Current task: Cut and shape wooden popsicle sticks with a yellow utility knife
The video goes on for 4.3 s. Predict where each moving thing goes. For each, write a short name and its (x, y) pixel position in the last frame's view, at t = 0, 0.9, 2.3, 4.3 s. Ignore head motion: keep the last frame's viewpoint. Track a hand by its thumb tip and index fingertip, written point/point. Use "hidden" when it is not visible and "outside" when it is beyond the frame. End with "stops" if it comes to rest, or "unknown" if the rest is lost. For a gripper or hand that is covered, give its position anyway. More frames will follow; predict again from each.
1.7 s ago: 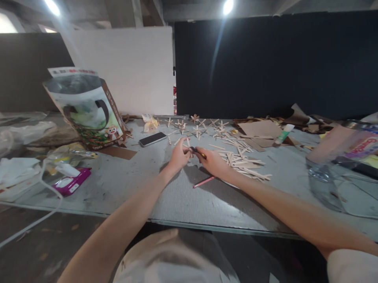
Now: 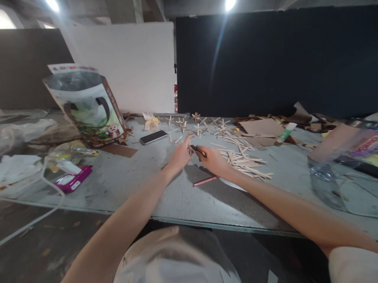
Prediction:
yellow and black utility knife: (200, 152) (209, 143) (204, 158) (199, 159)
wooden popsicle stick: (190, 147) (196, 160) stops
left hand: (189, 153)/(196, 138) (197, 165)/(199, 153) (197, 170)/(198, 159) (199, 170)/(199, 158)
right hand: (197, 152)/(193, 156) (205, 144)/(207, 150) (201, 160)/(207, 160) (203, 161)/(202, 161)

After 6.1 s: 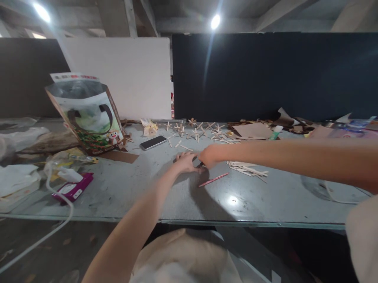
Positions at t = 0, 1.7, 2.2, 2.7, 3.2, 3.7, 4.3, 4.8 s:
left hand: (205, 174)/(199, 156) (201, 172)/(197, 158) (206, 173)/(199, 156) (206, 172)/(198, 149) (207, 173)/(197, 149) (208, 173)/(199, 151) (210, 173)/(199, 146) (209, 175)/(198, 150)

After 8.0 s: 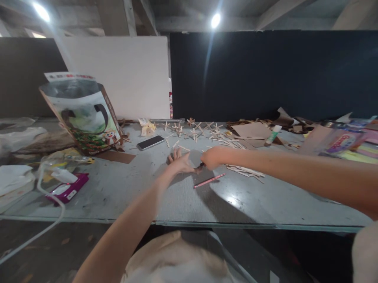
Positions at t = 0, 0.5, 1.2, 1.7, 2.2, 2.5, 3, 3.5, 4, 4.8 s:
yellow and black utility knife: (202, 165) (203, 166) (210, 151) (205, 162) (203, 164) (202, 164) (202, 164) (202, 164) (202, 164) (205, 154)
wooden popsicle stick: hidden hidden (191, 161) (187, 162) (186, 163) (185, 164) (185, 162) (185, 161) (183, 161) (195, 147)
left hand: (199, 174)/(190, 153) (203, 174)/(195, 156) (196, 159)/(190, 156) (192, 169)/(184, 159) (190, 170)/(183, 159) (188, 169)/(183, 158) (188, 165)/(184, 158) (191, 170)/(182, 159) (189, 171)/(180, 158) (199, 153)/(193, 141)
right hand: (207, 169)/(205, 166) (206, 170)/(204, 167) (207, 151)/(209, 154) (202, 160)/(205, 162) (198, 165)/(203, 167) (198, 165)/(203, 168) (198, 166)/(203, 168) (198, 165)/(202, 168) (198, 166)/(202, 168) (203, 155)/(199, 152)

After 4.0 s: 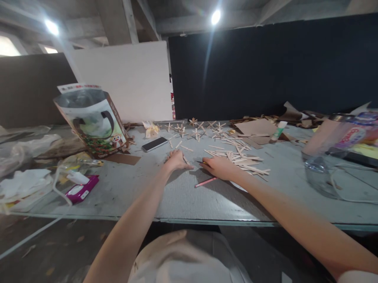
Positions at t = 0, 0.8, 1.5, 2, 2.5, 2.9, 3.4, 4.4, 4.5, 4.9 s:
yellow and black utility knife: (204, 164) (207, 153) (206, 153) (205, 154) (205, 155) (205, 156) (205, 156) (213, 167) (213, 167) (205, 156)
wooden popsicle stick: (187, 161) (197, 147) (197, 145) (197, 146) (197, 147) (197, 147) (196, 148) stops
left hand: (192, 170)/(183, 158) (201, 153)/(195, 141) (199, 152)/(198, 137) (197, 153)/(199, 138) (198, 155)/(199, 142) (197, 155)/(198, 141) (197, 156)/(200, 145) (201, 153)/(197, 144) (200, 152)/(196, 143) (196, 155)/(198, 145)
right hand: (200, 165)/(205, 167) (204, 154)/(201, 151) (205, 154)/(199, 150) (205, 155)/(199, 151) (204, 156)/(198, 153) (204, 157)/(199, 153) (204, 157)/(198, 153) (200, 154)/(195, 154) (200, 153)/(195, 153) (205, 157)/(198, 149)

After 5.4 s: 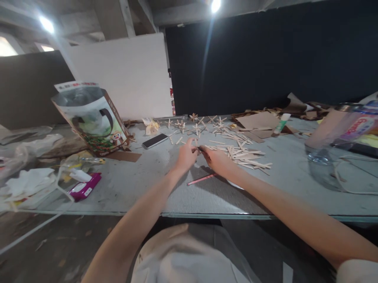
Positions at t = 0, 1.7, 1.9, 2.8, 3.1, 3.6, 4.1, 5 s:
yellow and black utility knife: (205, 153) (211, 163) (210, 163) (211, 161) (211, 157) (212, 158) stops
wooden popsicle stick: (196, 147) hidden (197, 144) (201, 141) (199, 145) (201, 142) (199, 142) (198, 138)
right hand: (203, 153)/(198, 149) (198, 147)/(198, 143) (198, 147)/(198, 142) (200, 146)/(202, 140) (202, 146)/(202, 142) (203, 146)/(204, 152) (200, 145)/(202, 151) (198, 145)/(203, 151)

